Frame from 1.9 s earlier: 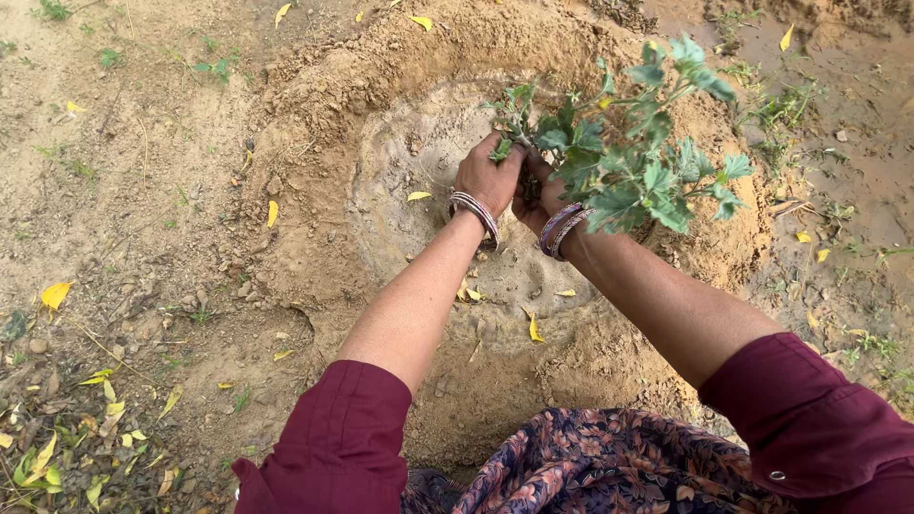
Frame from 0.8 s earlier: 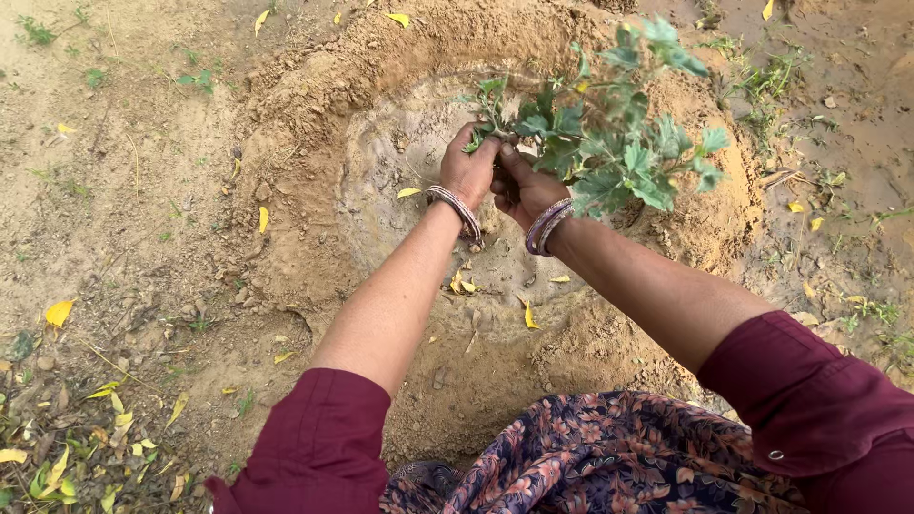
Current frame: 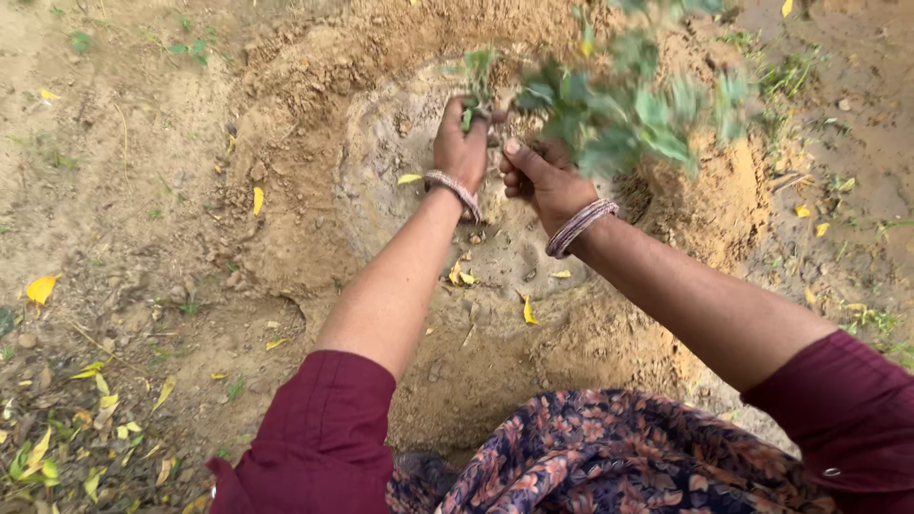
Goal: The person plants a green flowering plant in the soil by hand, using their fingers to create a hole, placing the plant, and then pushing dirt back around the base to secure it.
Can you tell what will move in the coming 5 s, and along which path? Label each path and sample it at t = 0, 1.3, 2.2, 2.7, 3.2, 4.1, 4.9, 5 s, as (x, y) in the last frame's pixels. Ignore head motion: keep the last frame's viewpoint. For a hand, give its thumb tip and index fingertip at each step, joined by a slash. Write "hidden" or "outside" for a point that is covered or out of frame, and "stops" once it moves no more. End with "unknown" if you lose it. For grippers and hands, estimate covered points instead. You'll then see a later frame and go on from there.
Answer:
green leafy plant: (621, 100) (639, 124) (624, 96) (642, 85) (603, 97) (513, 82) outside (455, 2)
left hand: (484, 118)/(486, 107) (485, 134)/(494, 134) (506, 139)/(493, 147) (523, 146)/(525, 124) (508, 122)/(498, 143) (523, 184)/(485, 93) (418, 29)/(418, 37) (445, 25)/(445, 32)
right hand: (516, 146)/(513, 151) (536, 143)/(528, 157) (531, 120)/(523, 126) (565, 113)/(551, 123) (528, 116)/(535, 141) (535, 128)/(511, 127) (493, 91)/(488, 86) (516, 88)/(514, 73)

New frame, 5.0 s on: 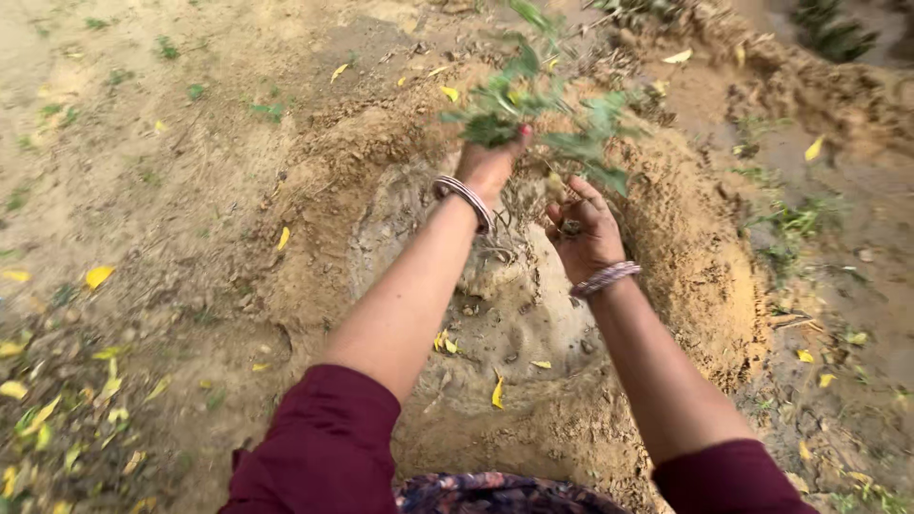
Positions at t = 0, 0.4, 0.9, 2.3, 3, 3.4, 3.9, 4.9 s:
green leafy plant: (540, 107) (698, 184) (708, 210) (625, 201) (631, 220) (649, 263) (655, 284) (655, 284)
narrow yellow leaf: (497, 393) (497, 393) (497, 393) (497, 393) (497, 393) (497, 393) (497, 393) (562, 317)
left hand: (528, 130)/(527, 134) (665, 214)/(647, 196) (677, 224)/(670, 226) (606, 214)/(594, 204) (608, 218)/(585, 213) (597, 263)/(577, 196) (423, 188)/(430, 213) (486, 412)/(501, 411)
right hand: (578, 196)/(580, 182) (667, 235)/(661, 238) (664, 273)/(685, 296) (612, 249)/(611, 255) (585, 272)/(589, 274) (593, 336)/(594, 340) (567, 376)/(569, 365) (549, 447)/(543, 437)

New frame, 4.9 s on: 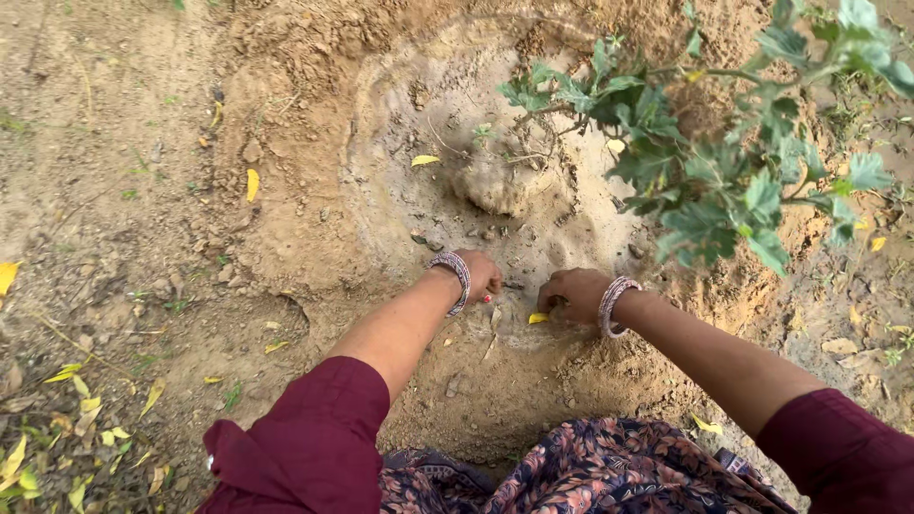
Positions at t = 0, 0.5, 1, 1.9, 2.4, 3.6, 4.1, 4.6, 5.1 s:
narrow yellow leaf: (538, 317) (500, 296) (522, 319) hidden hidden hidden hidden hidden hidden
pale yellow leaf: (424, 160) (424, 160) (424, 160) (424, 160) (424, 160) (424, 160) (353, 104) hidden hidden
left hand: (478, 293)/(494, 287) (465, 231)/(473, 239) (476, 276)/(481, 278) (475, 251)/(472, 255) (437, 254)/(435, 250) (369, 150)/(361, 139) (361, 153)/(356, 133) (320, 160)/(296, 145) (322, 184)/(304, 136)
right hand: (549, 323)/(542, 311) (502, 313)/(489, 303) (500, 307)/(496, 297) (529, 308)/(528, 298) (454, 292)/(465, 288) (394, 283)/(379, 258) (397, 279)/(383, 252) (398, 278)/(389, 256) (400, 279)/(378, 228)

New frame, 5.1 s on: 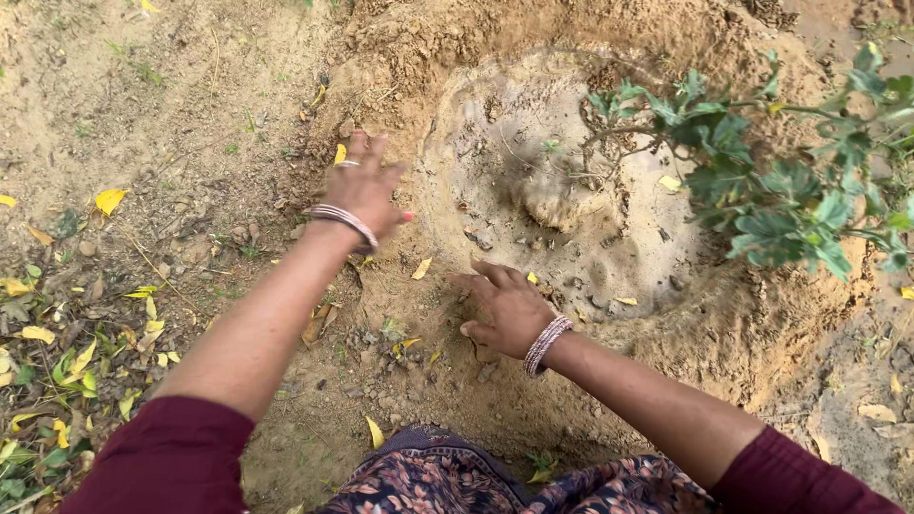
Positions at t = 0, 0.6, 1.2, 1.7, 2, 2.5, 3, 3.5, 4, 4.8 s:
bright yellow leaf: (340, 153) (340, 153) (340, 153) (340, 153) (340, 153) (237, 346) (370, 410) (370, 410) hidden hidden
left hand: (409, 219)/(401, 165) (409, 129)/(365, 85) (329, 140)/(305, 109) (307, 259)/(297, 244) (350, 205)/(341, 166) (360, 341)/(372, 290) (420, 385)/(432, 359) (527, 354)/(530, 337) (699, 357)/(716, 332) (699, 353)/(720, 327)
right hand: (467, 333)/(455, 274) (461, 323)/(469, 286) (389, 286)/(407, 229) (359, 296)/(355, 249) (341, 310)/(337, 253) (347, 382)/(331, 332) (521, 400)/(486, 368) (803, 352)/(809, 347) (776, 247)/(798, 203) (795, 208)/(803, 185)

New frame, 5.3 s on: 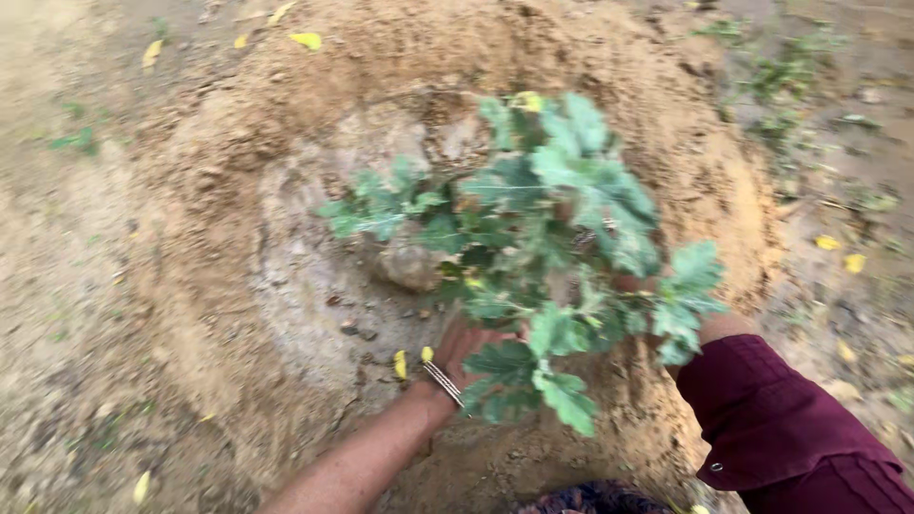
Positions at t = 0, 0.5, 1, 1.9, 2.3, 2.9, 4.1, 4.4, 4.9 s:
left hand: (514, 360)/(521, 326) (510, 343)/(522, 318) (685, 513)/(692, 443) (474, 272)/(464, 254) (483, 239)/(473, 226) (434, 354)/(425, 344) (436, 361)/(448, 370) (440, 401)/(439, 397) (390, 374)/(392, 374)
right hand: (555, 219)/(559, 188) (587, 214)/(596, 191) (860, 335)/(896, 322) (571, 320)/(568, 290) (575, 314)/(584, 285) (618, 349)/(618, 335) (567, 444)/(581, 440) (579, 449)/(595, 454) (492, 445)/(498, 440)

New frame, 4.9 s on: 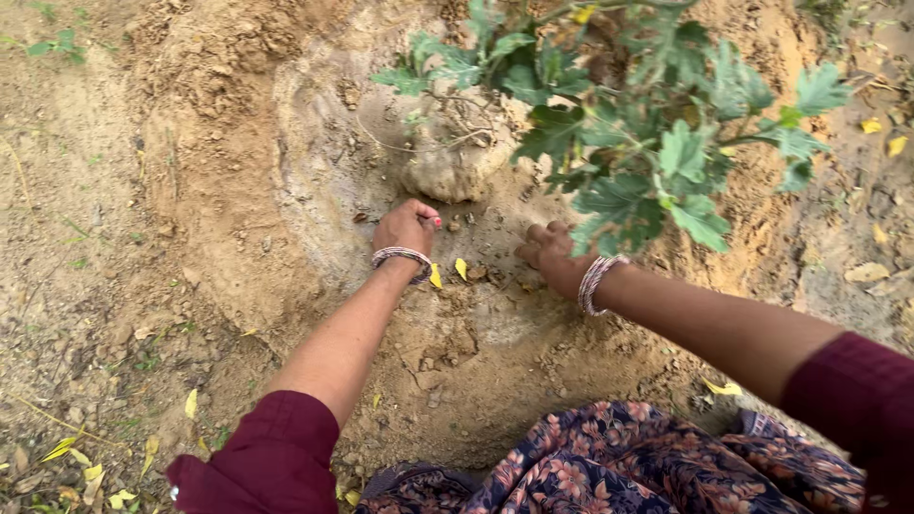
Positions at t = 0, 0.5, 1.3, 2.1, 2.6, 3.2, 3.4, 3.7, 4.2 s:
small yellow leaf: (461, 268) (461, 268) (461, 268) (466, 274) (584, 205) (816, 68) (815, 12) outside outside
left hand: (432, 223)/(434, 222) (470, 219)/(470, 229) (387, 253)/(379, 257) (450, 253)/(437, 261) (622, 203)/(642, 166) (649, 97)/(665, 30) outside (540, 34)/(532, 6) outside
right hand: (545, 271)/(549, 267) (597, 232)/(598, 217) (541, 267)/(534, 258) (476, 266)/(477, 262) (763, 105)/(739, 92) (849, 42)/outside (639, 15)/outside outside (589, 45)/outside

